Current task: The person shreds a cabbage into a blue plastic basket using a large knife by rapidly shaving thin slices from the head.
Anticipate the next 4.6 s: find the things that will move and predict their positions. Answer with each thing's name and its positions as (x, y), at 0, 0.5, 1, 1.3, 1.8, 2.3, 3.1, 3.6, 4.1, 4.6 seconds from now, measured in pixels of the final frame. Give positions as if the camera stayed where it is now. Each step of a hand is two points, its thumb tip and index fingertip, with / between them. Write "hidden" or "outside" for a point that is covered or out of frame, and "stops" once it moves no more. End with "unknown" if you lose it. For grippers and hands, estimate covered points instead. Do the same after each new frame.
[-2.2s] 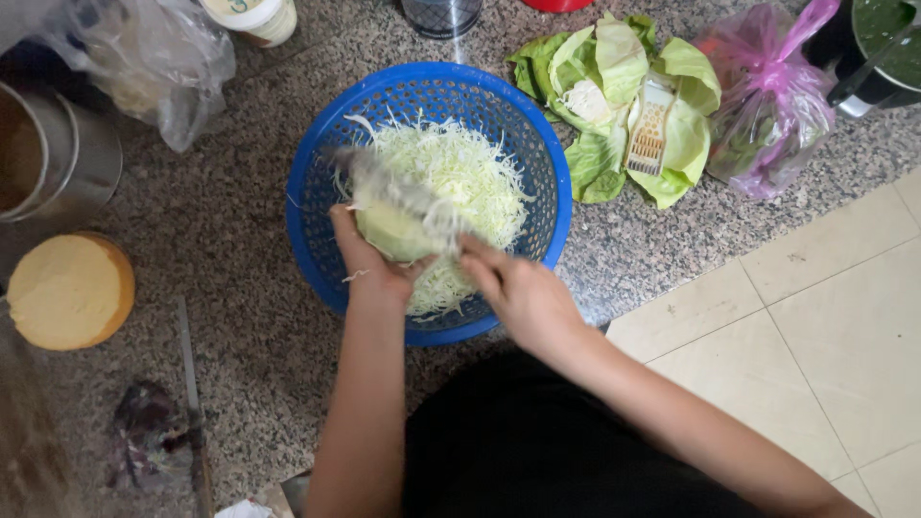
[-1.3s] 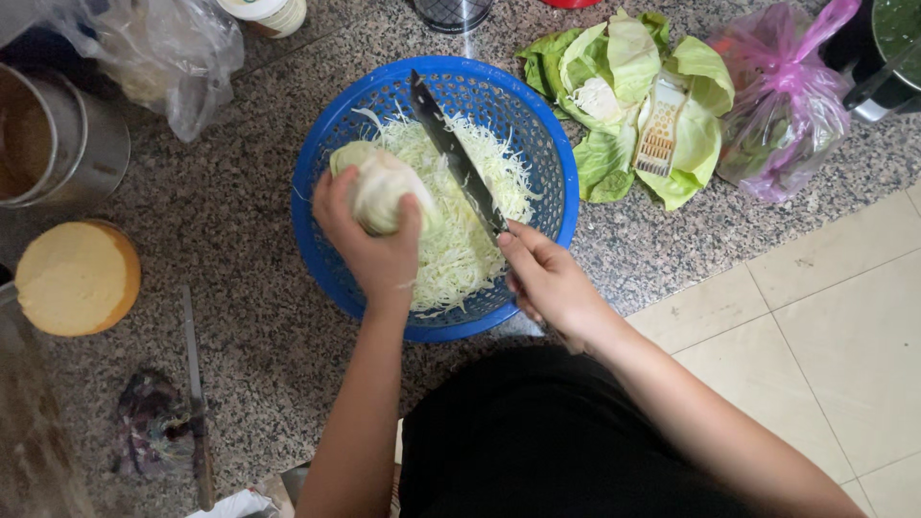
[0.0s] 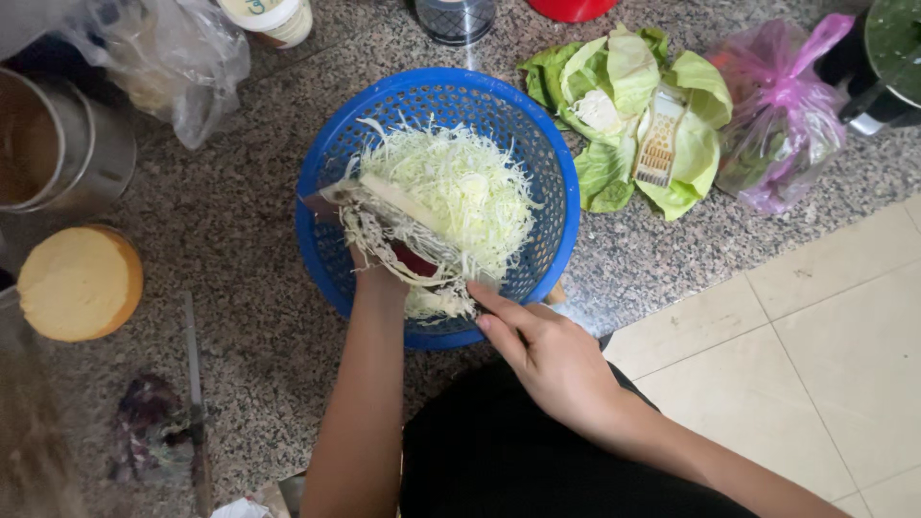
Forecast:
cabbage head: (399, 216) (421, 223) (419, 230) (416, 228) (417, 230) (395, 201) (411, 215) (418, 209) (428, 210) (394, 201)
large wooden-handled knife: (410, 248) (408, 205) (407, 209) (403, 214) (409, 199) (398, 230) (403, 198) (406, 189) (409, 183) (402, 220)
left hand: (351, 187)/(383, 183) (359, 194)/(393, 180) (361, 193)/(386, 187) (358, 199)/(387, 187) (364, 209)/(394, 198) (339, 181)/(379, 167) (346, 192)/(395, 183) (359, 176)/(398, 174) (366, 183)/(408, 179) (342, 189)/(382, 180)
right hand: (486, 317)/(475, 283) (468, 278)/(459, 248) (475, 277)/(468, 248) (472, 288)/(464, 258) (476, 266)/(470, 242) (480, 296)/(469, 261) (468, 270)/(460, 243) (474, 261)/(466, 233) (474, 250)/(466, 223) (477, 292)/(469, 261)

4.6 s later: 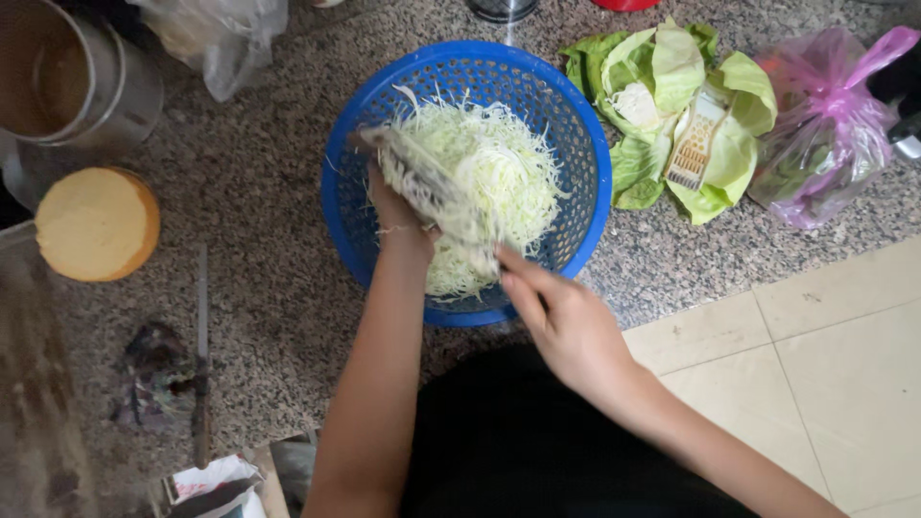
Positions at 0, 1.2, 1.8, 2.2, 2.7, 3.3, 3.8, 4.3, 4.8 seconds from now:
cabbage head: (423, 181) (422, 186) (407, 195) (411, 198) (442, 198) (407, 196) (438, 204) (420, 203) (421, 204)
large wooden-handled knife: (439, 200) (468, 190) (422, 206) (417, 205) (432, 160) (423, 223) (435, 163) (425, 192) (438, 195)
left hand: (374, 162)/(413, 159) (364, 171)/(414, 157) (366, 160)/(394, 148) (365, 170)/(403, 150) (383, 173)/(414, 158) (352, 157)/(398, 146) (385, 166)/(425, 153) (364, 170)/(405, 148) (371, 173)/(414, 158)
right hand: (508, 281)/(501, 249) (529, 276)/(512, 252) (496, 302)/(490, 268) (487, 293)/(480, 262) (492, 241)/(484, 218) (498, 296)/(488, 265) (494, 244)/(487, 222) (492, 270)/(485, 241) (497, 269)/(491, 243)

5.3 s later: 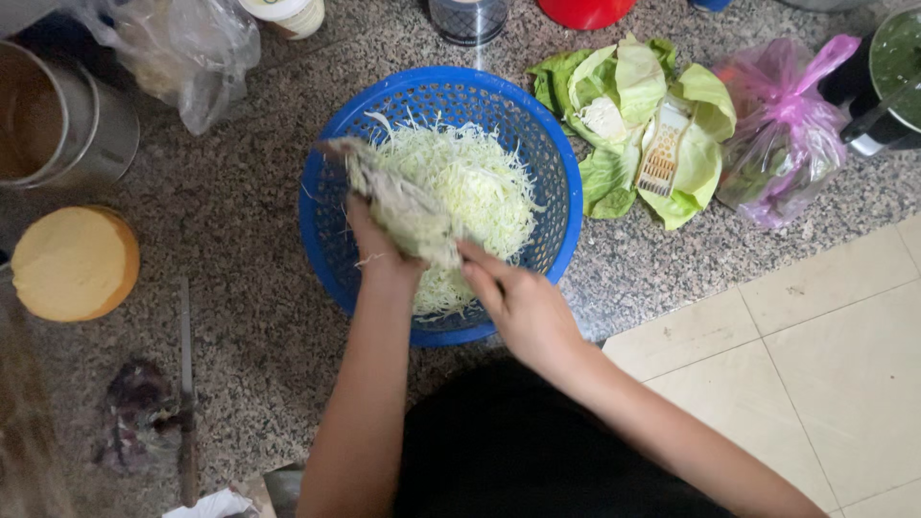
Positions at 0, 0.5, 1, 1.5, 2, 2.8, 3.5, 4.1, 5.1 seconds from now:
cabbage head: (407, 222) (393, 222) (400, 214) (395, 208) (417, 229) (426, 228) (418, 228) (403, 230) (422, 223)
large wooden-handled knife: (406, 204) (411, 219) (460, 197) (411, 234) (414, 194) (427, 190) (418, 198) (419, 229) (431, 188)
left hand: (346, 187)/(388, 166) (334, 196)/(383, 174) (342, 194)/(391, 180) (343, 185)/(383, 168) (368, 195)/(395, 187) (374, 197)/(404, 190) (364, 199)/(395, 184) (349, 199)/(389, 184) (375, 189)/(416, 184)
right hand: (465, 280)/(461, 260) (473, 284)/(464, 258) (508, 239)/(491, 267) (486, 316)/(481, 281) (473, 277)/(468, 270) (481, 264)/(475, 243) (475, 272)/(468, 250) (481, 297)/(474, 270) (490, 265)/(485, 243)

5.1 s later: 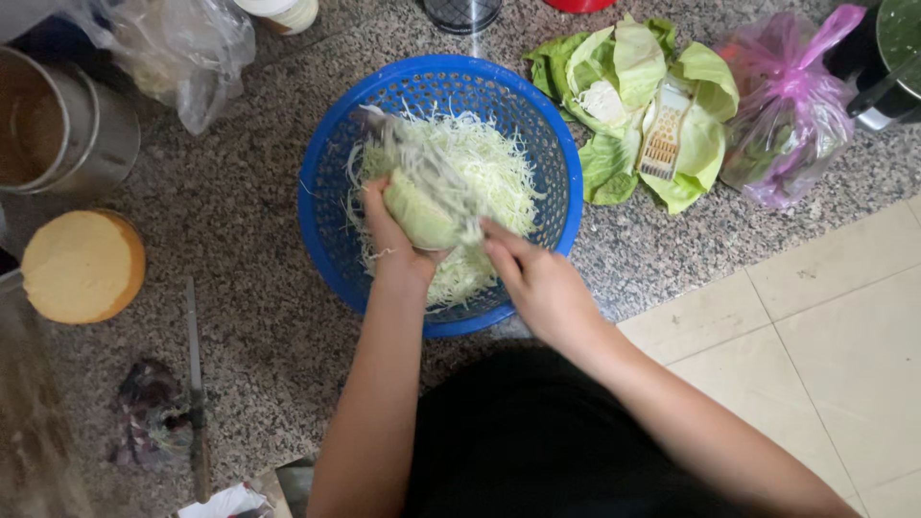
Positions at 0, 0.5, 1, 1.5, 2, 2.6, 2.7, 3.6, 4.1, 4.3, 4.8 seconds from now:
cabbage head: (424, 210) (398, 205) (400, 207) (411, 202) (407, 208) (419, 204) (416, 204) (400, 206) (423, 215) (402, 203) (405, 206)
large wooden-handled knife: (430, 174) (417, 221) (420, 203) (414, 187) (420, 197) (420, 184) (414, 183) (413, 205) (421, 170) (419, 224) (422, 199)
left hand: (376, 177)/(417, 171) (344, 174)/(391, 155) (340, 183)/(397, 165) (350, 173)/(401, 167) (358, 169)/(400, 168) (359, 170)/(405, 165) (356, 172)/(405, 170) (338, 176)/(398, 166) (376, 181)/(420, 175) (351, 175)/(400, 163) (344, 181)/(400, 166)
right hand: (493, 250)/(488, 228) (494, 290)/(486, 262) (487, 275)/(480, 247) (484, 262)/(479, 239) (487, 261)/(479, 235) (484, 263)/(476, 237) (479, 252)/(473, 225) (478, 271)/(470, 240) (483, 237)/(477, 214) (491, 284)/(481, 270) (488, 272)/(485, 252)

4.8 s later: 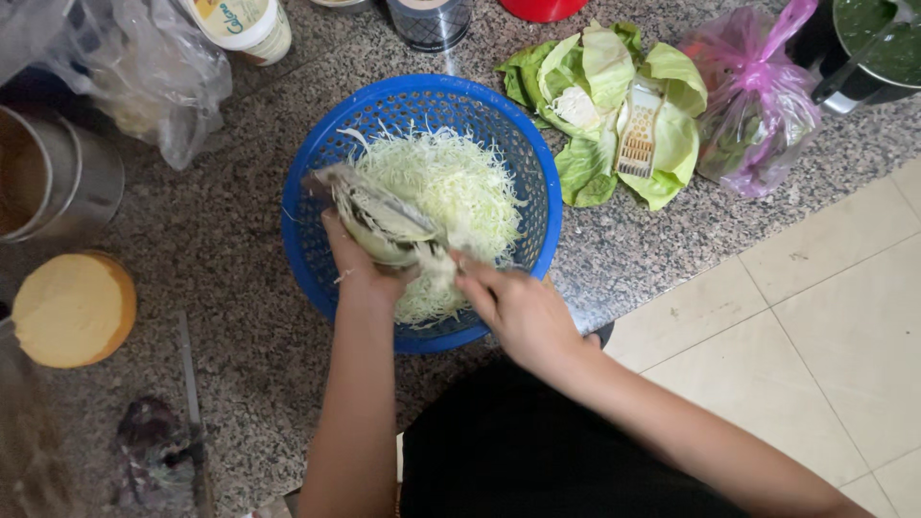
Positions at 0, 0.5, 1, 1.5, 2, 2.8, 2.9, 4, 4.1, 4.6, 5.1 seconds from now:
cabbage head: (383, 230) (392, 231) (391, 242) (374, 231) (403, 245) (406, 240) (391, 236) (387, 235) (384, 234) (377, 228) (392, 235)
large wooden-handled knife: (393, 223) (435, 191) (436, 182) (375, 261) (382, 210) (399, 201) (395, 243) (385, 210) (388, 225) (389, 262) (390, 209)
left hand: (320, 211)/(375, 192) (339, 215)/(393, 200) (335, 214)/(381, 200) (333, 216)/(367, 198) (348, 221)/(375, 206) (352, 211)/(385, 203) (346, 212)/(381, 201) (335, 210)/(379, 190) (332, 215)/(378, 194) (317, 211)/(364, 190) (342, 208)/(390, 198)
right hand: (463, 289)/(460, 269) (473, 237)/(463, 229) (466, 271)/(469, 222) (455, 317)/(443, 279) (442, 285)/(437, 256) (455, 275)/(450, 247) (471, 306)/(464, 276) (449, 281)/(447, 251) (455, 284)/(453, 259) (467, 326)/(458, 290) (448, 274)/(445, 248)

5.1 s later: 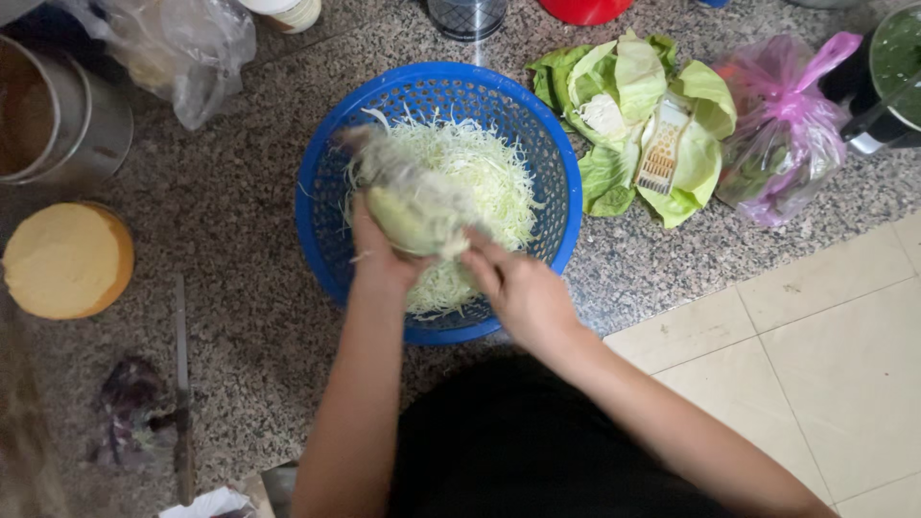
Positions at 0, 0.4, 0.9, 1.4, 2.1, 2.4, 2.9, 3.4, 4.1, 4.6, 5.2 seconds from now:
cabbage head: (407, 219) (407, 222) (402, 224) (401, 213) (394, 226) (396, 230) (368, 234) (386, 234) (408, 213) (389, 216) (420, 211)
large wooden-handled knife: (416, 191) (401, 211) (408, 207) (400, 247) (409, 229) (405, 207) (440, 217) (475, 170) (398, 223) (386, 239) (402, 208)
left hand: (361, 186)/(409, 181) (360, 190)/(403, 185) (350, 189)/(400, 178) (354, 194)/(395, 179) (344, 194)/(397, 179) (347, 196)/(402, 181) (318, 216)/(368, 199) (333, 211)/(376, 194) (343, 185)/(386, 167) (336, 189)/(376, 165) (363, 177)/(399, 164)
right hand: (468, 265)/(466, 238) (469, 286)/(461, 258) (470, 275)/(465, 245) (480, 320)/(472, 284) (473, 295)/(469, 264) (466, 273)/(462, 247) (484, 279)/(490, 259) (509, 247)/(519, 226) (470, 288)/(463, 267) (461, 306)/(456, 273) (463, 267)/(460, 240)

